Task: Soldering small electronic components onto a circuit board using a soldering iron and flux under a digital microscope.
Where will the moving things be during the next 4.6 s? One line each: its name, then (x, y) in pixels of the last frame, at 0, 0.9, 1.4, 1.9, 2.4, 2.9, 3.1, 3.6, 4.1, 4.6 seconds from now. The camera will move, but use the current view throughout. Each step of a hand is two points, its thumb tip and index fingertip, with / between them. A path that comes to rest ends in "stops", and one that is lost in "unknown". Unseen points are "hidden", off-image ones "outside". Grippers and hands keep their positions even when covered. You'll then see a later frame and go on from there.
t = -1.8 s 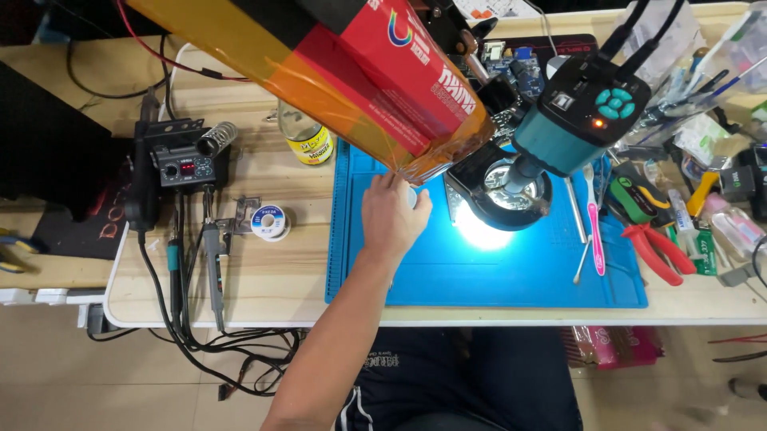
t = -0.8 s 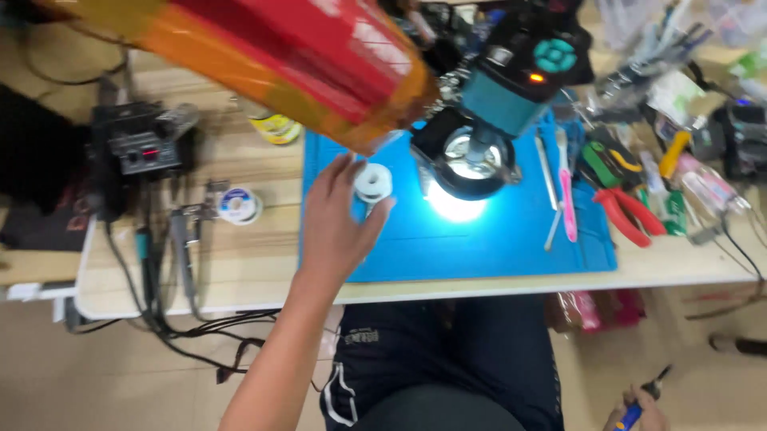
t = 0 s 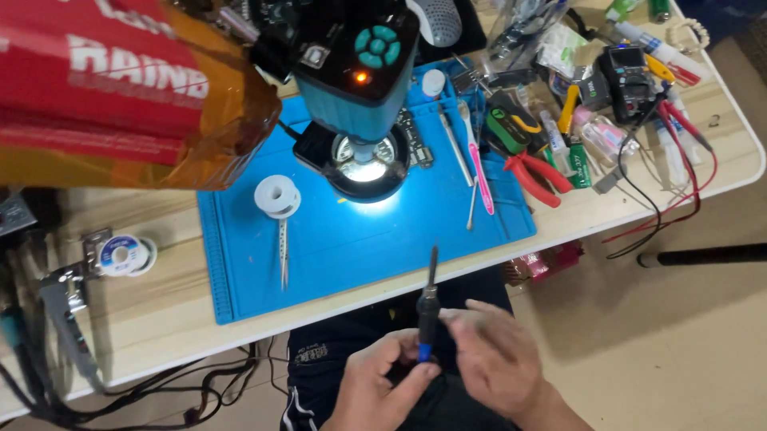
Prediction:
blue and black soldering iron: (428, 314) (339, 284) (317, 272) (311, 264) (319, 267) (322, 266) stops
white flux syringe: (556, 140) (556, 140) (562, 139) (493, 196) (415, 260) (405, 265) (393, 250) (388, 232) stops
left hand: (434, 365)/(433, 342) (352, 328)/(348, 327) (333, 314)/(332, 312) (326, 305)/(324, 307) (328, 309)/(324, 314) (331, 308)/(328, 308) (333, 305)/(328, 309) (333, 307)/(330, 298) (333, 305)/(325, 308) (335, 304)/(329, 306)
right hand: (467, 345)/(463, 323) (564, 154)/(571, 136) (580, 147)/(574, 145) unknown

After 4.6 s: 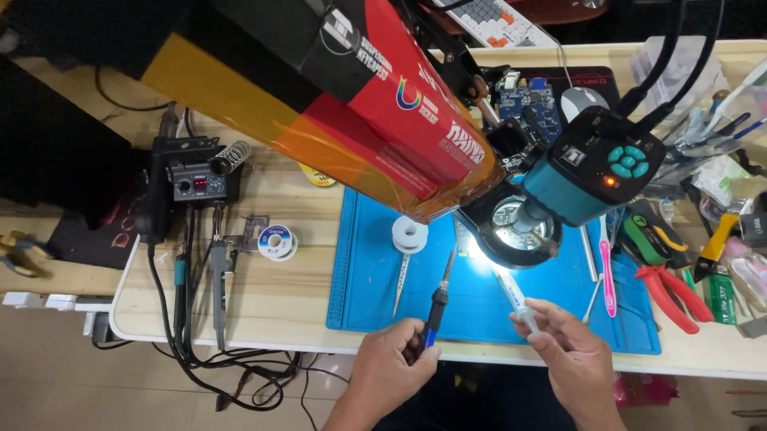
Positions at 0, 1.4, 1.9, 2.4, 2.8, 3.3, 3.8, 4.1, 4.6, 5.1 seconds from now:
blue and black soldering iron: (437, 306) (438, 306) (439, 305) (439, 307) (439, 309) (445, 331) (503, 371) (539, 381) (566, 371) (592, 327)
white flux syringe: (514, 295) (512, 294) (512, 293) (512, 293) (520, 295) (665, 274) (702, 265) stops
left hand: (439, 348)/(430, 347) (439, 349)/(430, 348) (440, 349)/(431, 347) (439, 349)/(431, 347) (440, 350)/(432, 347) (443, 375)/(437, 365) (500, 429)/(496, 414) outside/(533, 424) outside/(547, 396) (463, 278)/(458, 239)
right hand: (531, 332)/(529, 302) (527, 331)/(527, 300) (527, 332)/(528, 301) (527, 333)/(528, 302) (535, 336)/(534, 304) (632, 319)/(655, 296) (702, 295)/(720, 264) (706, 340)/(718, 339) (557, 406)/(553, 383) (581, 321)/(580, 307)

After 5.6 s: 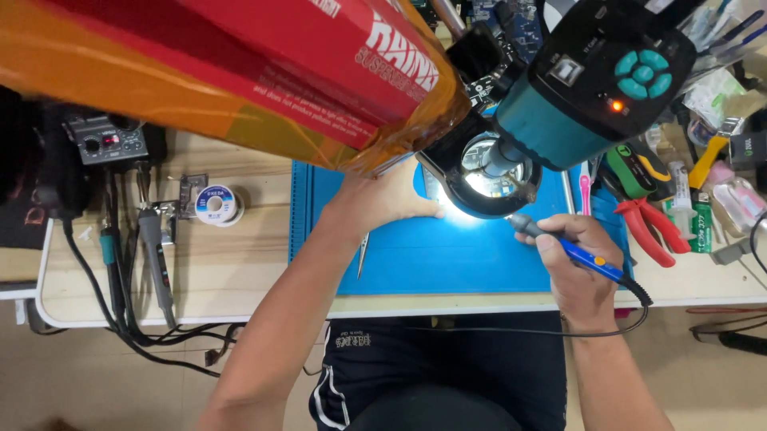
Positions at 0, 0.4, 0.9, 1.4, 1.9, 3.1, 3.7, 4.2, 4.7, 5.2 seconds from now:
blue and black soldering iron: (563, 247) (551, 243) (553, 240) (548, 252) stops
left hand: (460, 211)/(422, 136) (421, 144)/(398, 127) (375, 123)/(391, 126) (442, 189)/(415, 129) (436, 193)/(408, 130) (434, 195)/(411, 131) (436, 193)/(412, 120) stops
right hand: (538, 228)/(535, 223) (522, 239)/(526, 232) (533, 239)/(530, 213) (518, 246)/(516, 229) stops

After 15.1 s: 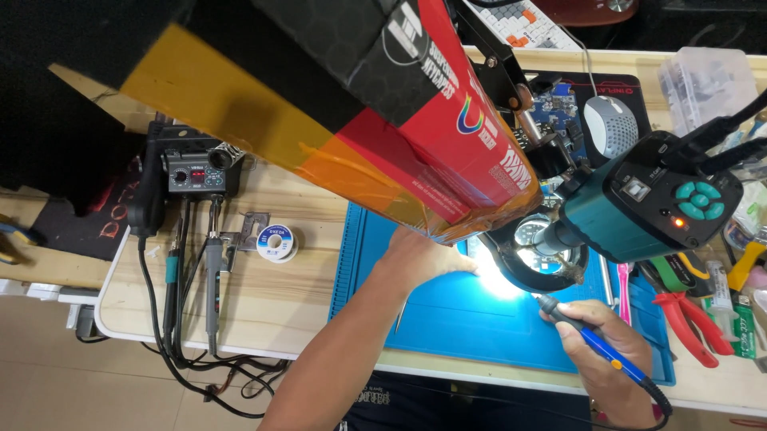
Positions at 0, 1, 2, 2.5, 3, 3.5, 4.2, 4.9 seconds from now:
left hand: (481, 267)/(459, 227) (480, 267)/(459, 233) (481, 269)/(458, 229) (482, 268)/(462, 211) (481, 266)/(460, 226) (481, 267)/(460, 229) (481, 268)/(459, 232) (481, 268)/(456, 219)

